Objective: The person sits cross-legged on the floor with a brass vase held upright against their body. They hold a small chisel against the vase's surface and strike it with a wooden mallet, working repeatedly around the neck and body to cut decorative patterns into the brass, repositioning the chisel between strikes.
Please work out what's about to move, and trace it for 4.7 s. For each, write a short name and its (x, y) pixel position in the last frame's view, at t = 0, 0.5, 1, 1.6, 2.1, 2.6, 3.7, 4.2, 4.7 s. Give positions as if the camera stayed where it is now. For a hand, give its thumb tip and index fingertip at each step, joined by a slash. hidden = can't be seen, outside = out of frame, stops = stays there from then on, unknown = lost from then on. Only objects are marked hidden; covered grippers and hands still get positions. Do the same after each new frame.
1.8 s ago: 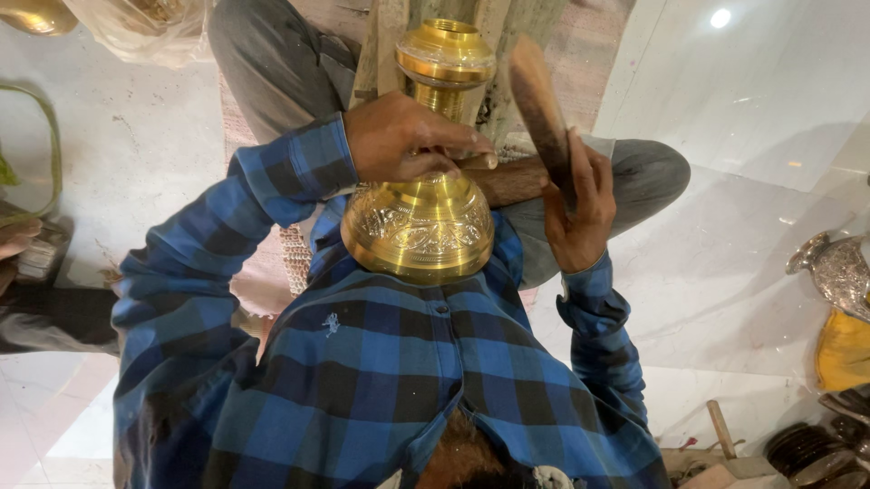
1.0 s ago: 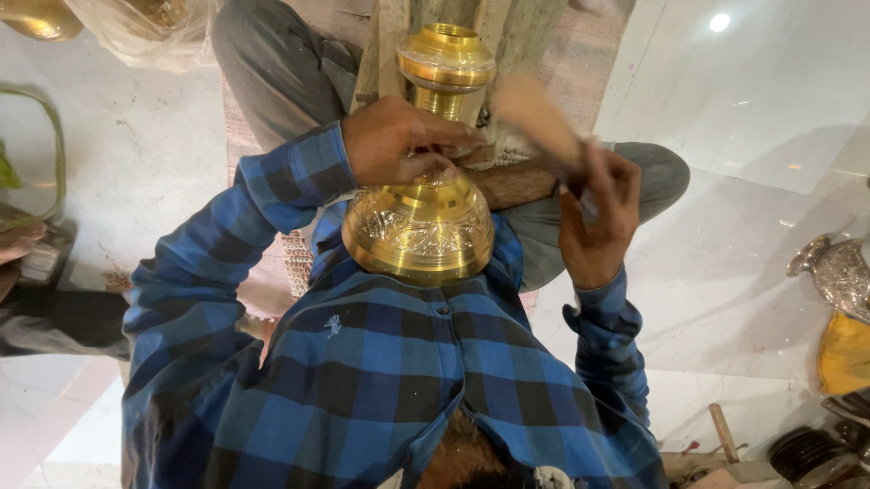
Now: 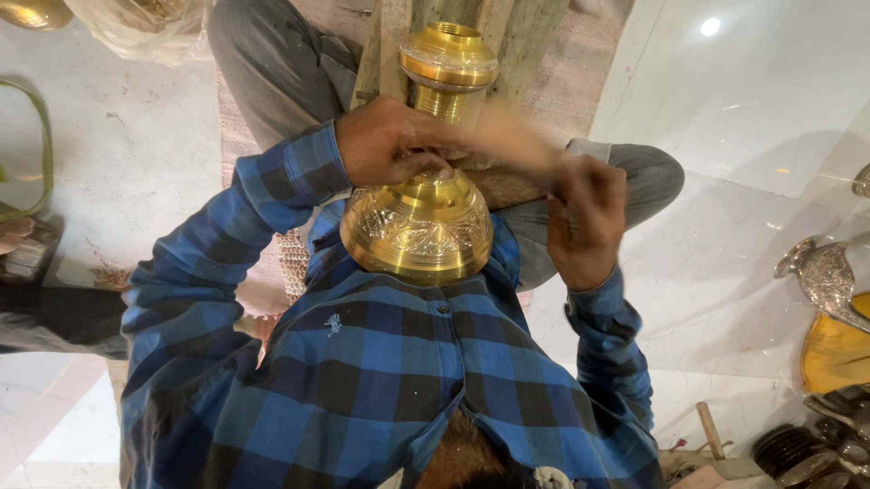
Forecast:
wooden mallet stick: (523, 145) (505, 142) (594, 114) (557, 135) (507, 129) (533, 170) (534, 127) (496, 126) (617, 107)
small chisel: (455, 151) (457, 154) (459, 156) (457, 156) (451, 152) (341, 135) (445, 147) (449, 148) (452, 150)
left hand: (444, 165)/(483, 140) (441, 162)/(459, 141) (440, 163)/(472, 134) (437, 167)/(466, 130) (432, 156)/(455, 128) (346, 133)/(337, 104) (432, 160)/(460, 127) (436, 161)/(442, 128) (446, 167)/(456, 127)
right hand: (558, 194)/(576, 160) (562, 192)/(573, 149) (567, 192)/(608, 143) (573, 179)/(604, 141) (570, 187)/(565, 137) (503, 218)/(503, 205) (572, 186)/(594, 134) (563, 159)/(541, 118) (574, 172)/(615, 118)

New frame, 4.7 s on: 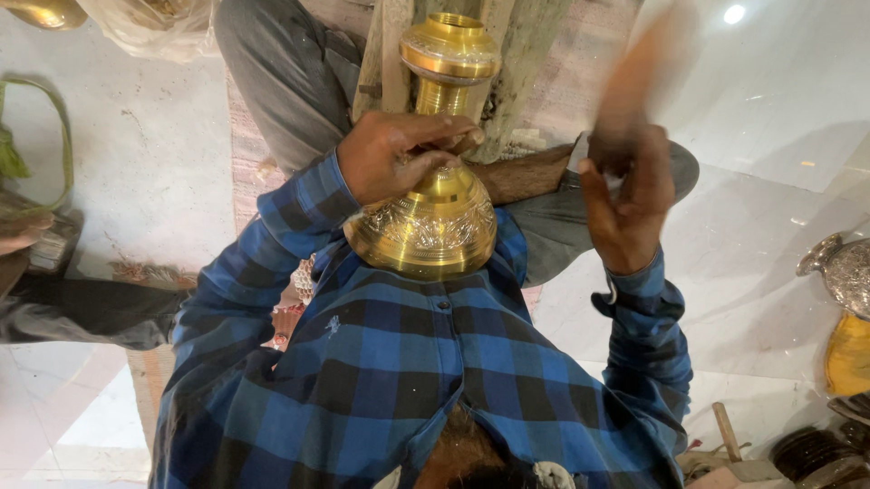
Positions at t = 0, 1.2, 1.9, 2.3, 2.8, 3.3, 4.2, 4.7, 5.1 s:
wooden mallet stick: (629, 98) (533, 134) (588, 125) (612, 107) (540, 114) (619, 108) (609, 121) (508, 117) (610, 97)
left hand: (454, 161)/(464, 120) (447, 162)/(482, 128) (441, 159)/(470, 129) (441, 158)/(469, 118) (444, 158)/(476, 129) (442, 163)/(473, 128) (442, 155)/(470, 125) (442, 154)/(469, 126) (441, 153)/(460, 113)
right hand: (584, 165)/(628, 110) (583, 172)/(580, 130) (591, 172)/(629, 127) (569, 166)/(629, 112) (581, 173)/(589, 120) (571, 166)/(584, 133) (578, 170)/(624, 125) (582, 159)/(562, 119) (583, 153)/(612, 110)

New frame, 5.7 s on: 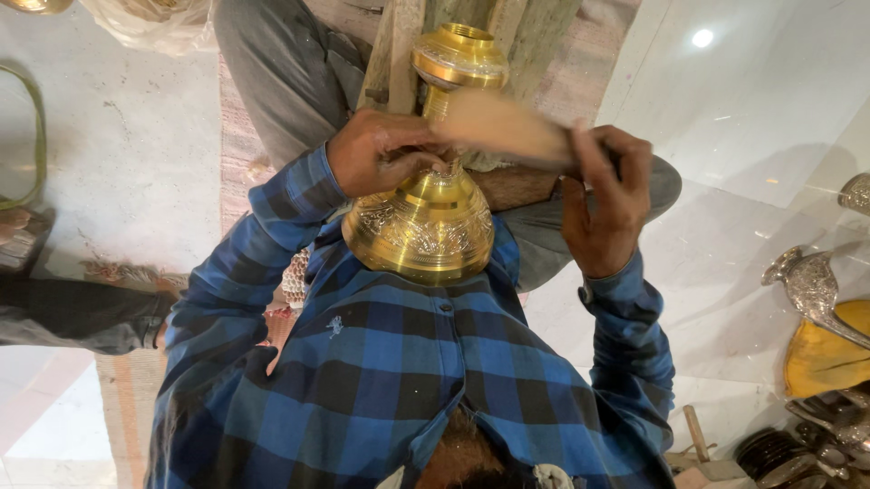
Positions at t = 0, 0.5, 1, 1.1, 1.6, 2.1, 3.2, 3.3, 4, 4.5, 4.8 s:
wooden mallet stick: (523, 136) (502, 119) (538, 174) (528, 177) (512, 163) (510, 165) (501, 176) (499, 178) (554, 143) (525, 104) (530, 99)
small chisel: (450, 155) (449, 144) (336, 125) (345, 133) (336, 161) (337, 167) (357, 128) (358, 131) (420, 118) (452, 113) (449, 108)
left hand: (434, 161)/(460, 132) (433, 149)/(447, 122) (342, 118)/(329, 89) (349, 125)/(340, 98) (329, 160)/(327, 132) (333, 165)/(332, 136) (356, 128)/(353, 97) (358, 132)/(357, 100) (424, 134)/(425, 87) (445, 130)/(466, 80) (441, 124)/(459, 77)
right hand: (579, 169)/(579, 121) (572, 169)/(555, 119) (504, 212)/(514, 189) (501, 215)/(505, 195) (494, 194)/(482, 178) (484, 196)/(475, 197) (480, 214)/(478, 196) (479, 218)/(477, 198) (529, 194)/(558, 156) (573, 163)/(577, 116) (587, 151)/(581, 102)

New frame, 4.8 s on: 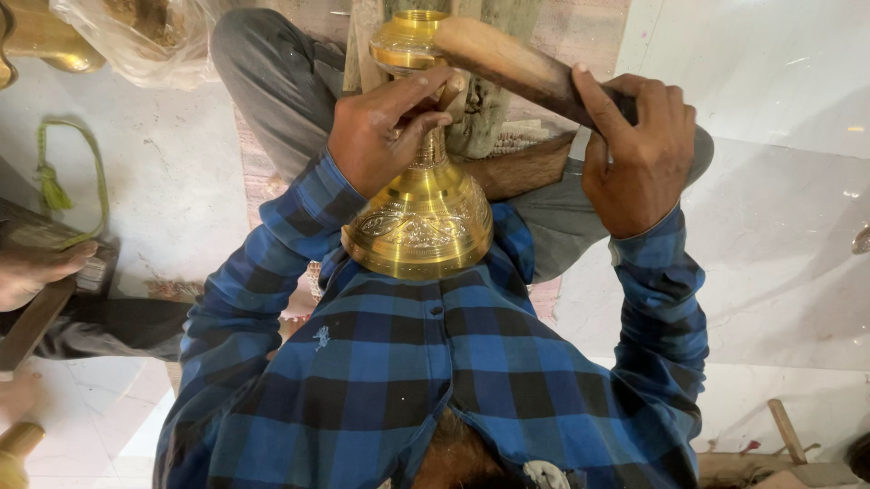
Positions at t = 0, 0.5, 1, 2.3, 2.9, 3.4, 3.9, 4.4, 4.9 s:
wooden mallet stick: (533, 76) (586, 74) (607, 78) (634, 83) (536, 106) (538, 109) (585, 86) (570, 44) (538, 20)
small chisel: (444, 98) (447, 102) (458, 103) (467, 115) (472, 120) (473, 122) (426, 86) (455, 93) (460, 96)
left hand: (441, 116)/(448, 64) (433, 116)/(447, 72) (448, 126)/(464, 74) (458, 138)/(476, 89) (459, 140)/(481, 91) (460, 140)/(482, 99) (431, 108)/(432, 50) (454, 112)/(459, 58) (453, 114)/(458, 64)
right hand: (605, 122)/(587, 69) (588, 124)/(601, 65) (590, 142)/(621, 76) (579, 154)/(600, 98) (586, 158)/(607, 98) (588, 167)/(612, 113) (599, 162)/(610, 98) (654, 91)/(630, 38) (641, 64)/(589, 28)

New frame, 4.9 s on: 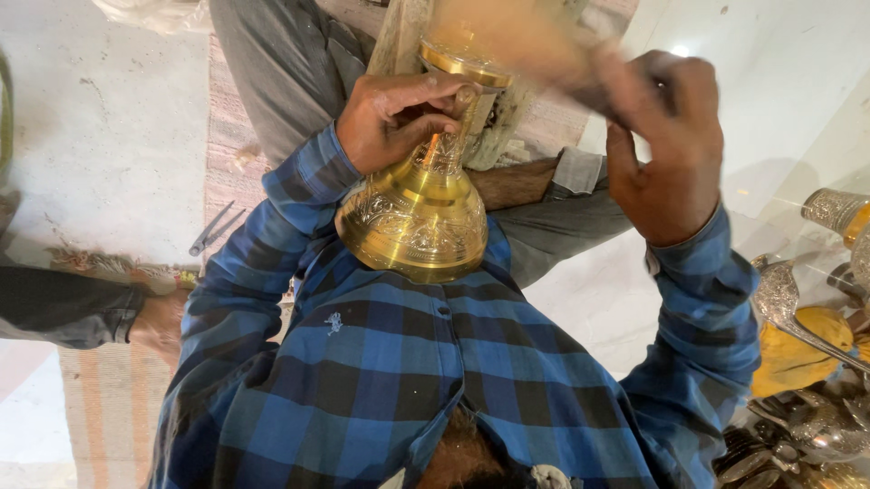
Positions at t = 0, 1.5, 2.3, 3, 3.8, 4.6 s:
wooden mallet stick: (551, 57) (491, 40) (507, 87) (537, 72) (535, 76) (568, 56)
small chisel: (458, 107) (424, 109) (418, 117) (423, 121) (446, 95) (439, 79)
left hand: (446, 123)/(463, 77) (424, 130)/(419, 87) (421, 134)/(417, 98) (427, 145)/(419, 104) (449, 106)/(454, 67) (439, 100)/(446, 52)
right hand: (626, 115)/(597, 77) (581, 103)/(533, 64) (564, 116)/(527, 76) (573, 119)/(553, 78) (561, 140)/(576, 87) (609, 126)/(616, 68)

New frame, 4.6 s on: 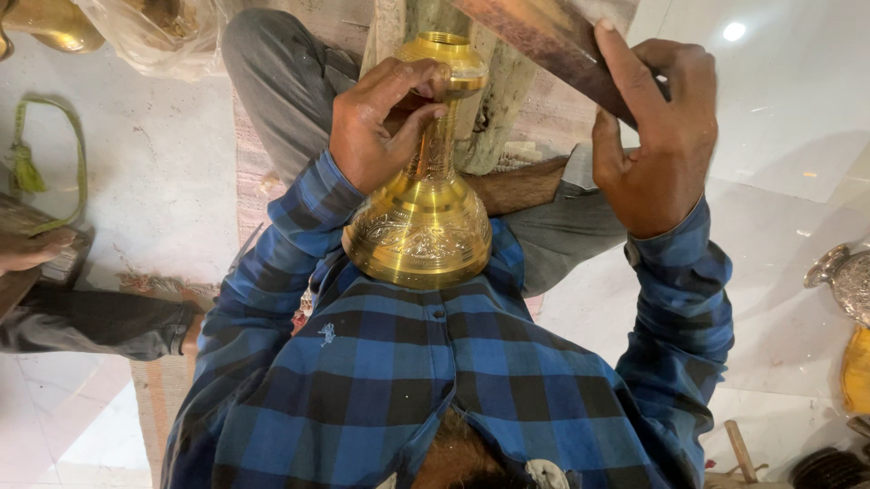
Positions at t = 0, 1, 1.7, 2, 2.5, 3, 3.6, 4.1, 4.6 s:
wooden mallet stick: (564, 48) (579, 64) (547, 65) (593, 81) (574, 79) (591, 85) (578, 89) (543, 92) (570, 86)
small chisel: (436, 88) (441, 87) (457, 92) (460, 97) (470, 101) (468, 103) (469, 108) (464, 111) (465, 114)
left hand: (440, 108)/(439, 61) (439, 108)/(438, 61) (442, 110)/(457, 70) (449, 111)/(461, 82) (458, 110)/(471, 80) (450, 111)/(468, 89) (447, 117)/(467, 89) (438, 122)/(467, 89) (446, 124)/(468, 93)
right hand: (620, 115)/(612, 53) (584, 100)/(586, 32) (577, 115)/(598, 64) (577, 129)/(609, 70) (573, 135)/(604, 82) (571, 144)/(602, 97) (569, 158)/(582, 103) (574, 156)/(585, 106) (573, 156)/(576, 104)

